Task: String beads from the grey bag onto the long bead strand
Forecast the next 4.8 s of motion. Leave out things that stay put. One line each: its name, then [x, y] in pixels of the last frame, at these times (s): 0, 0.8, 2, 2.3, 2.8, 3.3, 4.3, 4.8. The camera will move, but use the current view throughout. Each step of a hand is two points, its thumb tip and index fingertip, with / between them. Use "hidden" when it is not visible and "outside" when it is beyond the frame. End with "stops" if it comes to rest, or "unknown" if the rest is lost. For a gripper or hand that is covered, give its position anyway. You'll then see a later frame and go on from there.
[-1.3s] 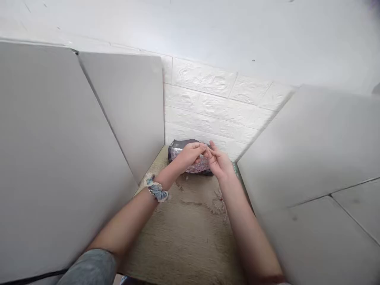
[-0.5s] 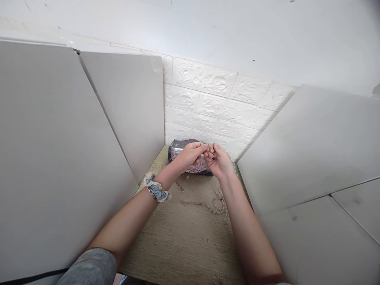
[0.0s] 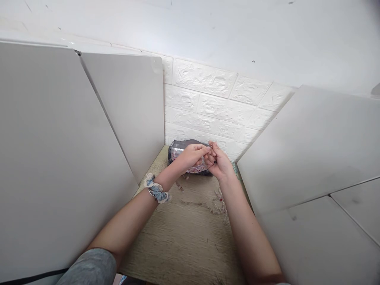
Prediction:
left hand: [212, 148]/[211, 156] [209, 148]/[207, 156] [210, 147]/[208, 155] [209, 148]/[208, 156] [210, 145]/[210, 149] [210, 147]/[211, 152] [206, 153]/[207, 155] [207, 146]/[207, 150]
right hand: [214, 142]/[209, 143] [210, 144]/[208, 142] [208, 145]/[206, 144] [209, 147]/[210, 148] [210, 146]/[209, 145] [216, 143]/[213, 143] [222, 138]/[208, 136] [208, 148]/[205, 147]

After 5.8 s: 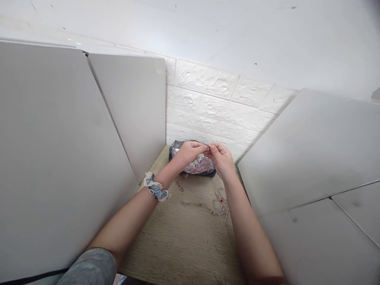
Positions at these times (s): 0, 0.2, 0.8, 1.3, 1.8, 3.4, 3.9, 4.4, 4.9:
long bead strand: [206, 207] [206, 208] [206, 207] [206, 207] [206, 206] [209, 210] [210, 203] [208, 200] [208, 199]
left hand: [211, 147]/[208, 155] [211, 147]/[208, 155] [210, 147]/[208, 156] [209, 147]/[208, 154] [210, 146]/[210, 152] [216, 159]/[213, 162] [213, 166]/[213, 170] [205, 147]/[211, 165] [215, 149]/[217, 157]

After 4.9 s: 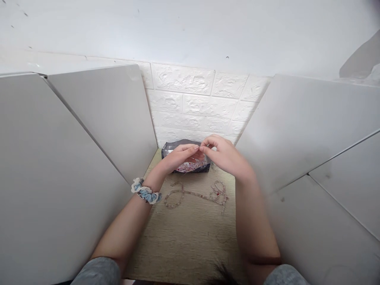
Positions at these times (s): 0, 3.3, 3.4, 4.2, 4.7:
left hand: [199, 147]/[204, 154] [176, 162]/[177, 165] stops

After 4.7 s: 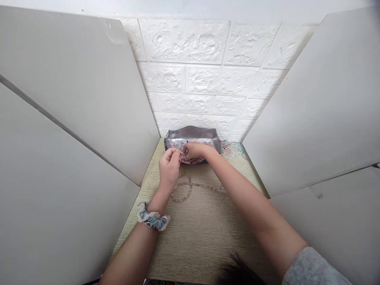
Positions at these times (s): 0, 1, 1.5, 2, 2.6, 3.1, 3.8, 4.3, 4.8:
left hand: [179, 152]/[181, 157] [179, 152]/[182, 156] [181, 152]/[183, 157] [182, 152]/[185, 159] [183, 153]/[186, 159] [183, 153]/[186, 159] [184, 154]/[186, 160] stops
right hand: [187, 160]/[184, 156] [185, 158]/[184, 161] [190, 138]/[189, 139] [192, 137]/[191, 139] [194, 135]/[195, 140] [197, 132]/[200, 138] [203, 150]/[201, 148] [202, 149]/[200, 149] [200, 151]/[199, 151]

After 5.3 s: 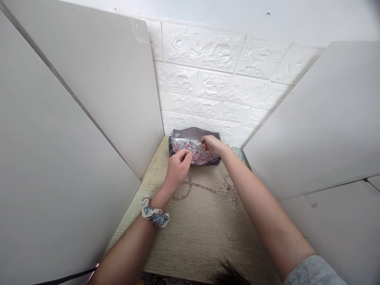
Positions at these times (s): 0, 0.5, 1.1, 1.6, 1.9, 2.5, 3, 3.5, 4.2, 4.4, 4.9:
left hand: [191, 155]/[193, 160] [192, 154]/[193, 160] [191, 154]/[193, 160] [191, 154]/[193, 160] [191, 155]/[193, 160] [192, 154]/[193, 160] [192, 155]/[193, 161] [192, 155]/[193, 160] [193, 155]/[194, 161] [193, 155]/[194, 160] [203, 160]/[203, 165]
right hand: [203, 141]/[199, 145] [201, 152]/[200, 151] [200, 150]/[200, 152] [203, 152]/[201, 153] [201, 146]/[200, 150] [198, 150]/[196, 149] [196, 145]/[197, 147] [199, 146]/[200, 149] [201, 135]/[200, 141] [206, 139]/[208, 145] [207, 156]/[204, 161]

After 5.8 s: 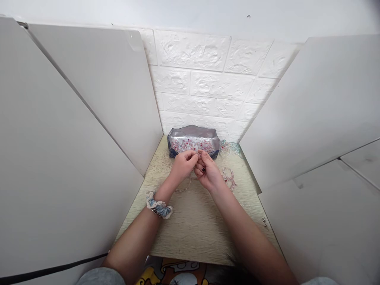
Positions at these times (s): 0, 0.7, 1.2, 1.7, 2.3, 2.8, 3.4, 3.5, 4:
long bead strand: [198, 179] [198, 179] [198, 178] [198, 179] [202, 180] stops
left hand: [198, 156]/[198, 162] [198, 156]/[198, 162] [198, 156]/[198, 162] [197, 157]/[198, 163] [199, 154]/[197, 165] [192, 147]/[195, 151] [185, 144]/[192, 141] [188, 142]/[194, 141] [209, 132]/[205, 140]
right hand: [202, 152]/[200, 153] [202, 152]/[200, 153] [202, 152]/[199, 154] [201, 152]/[199, 154] [201, 152]/[198, 158] [197, 144]/[196, 150] [194, 139]/[190, 143] [193, 140]/[190, 144] [217, 125]/[208, 130]

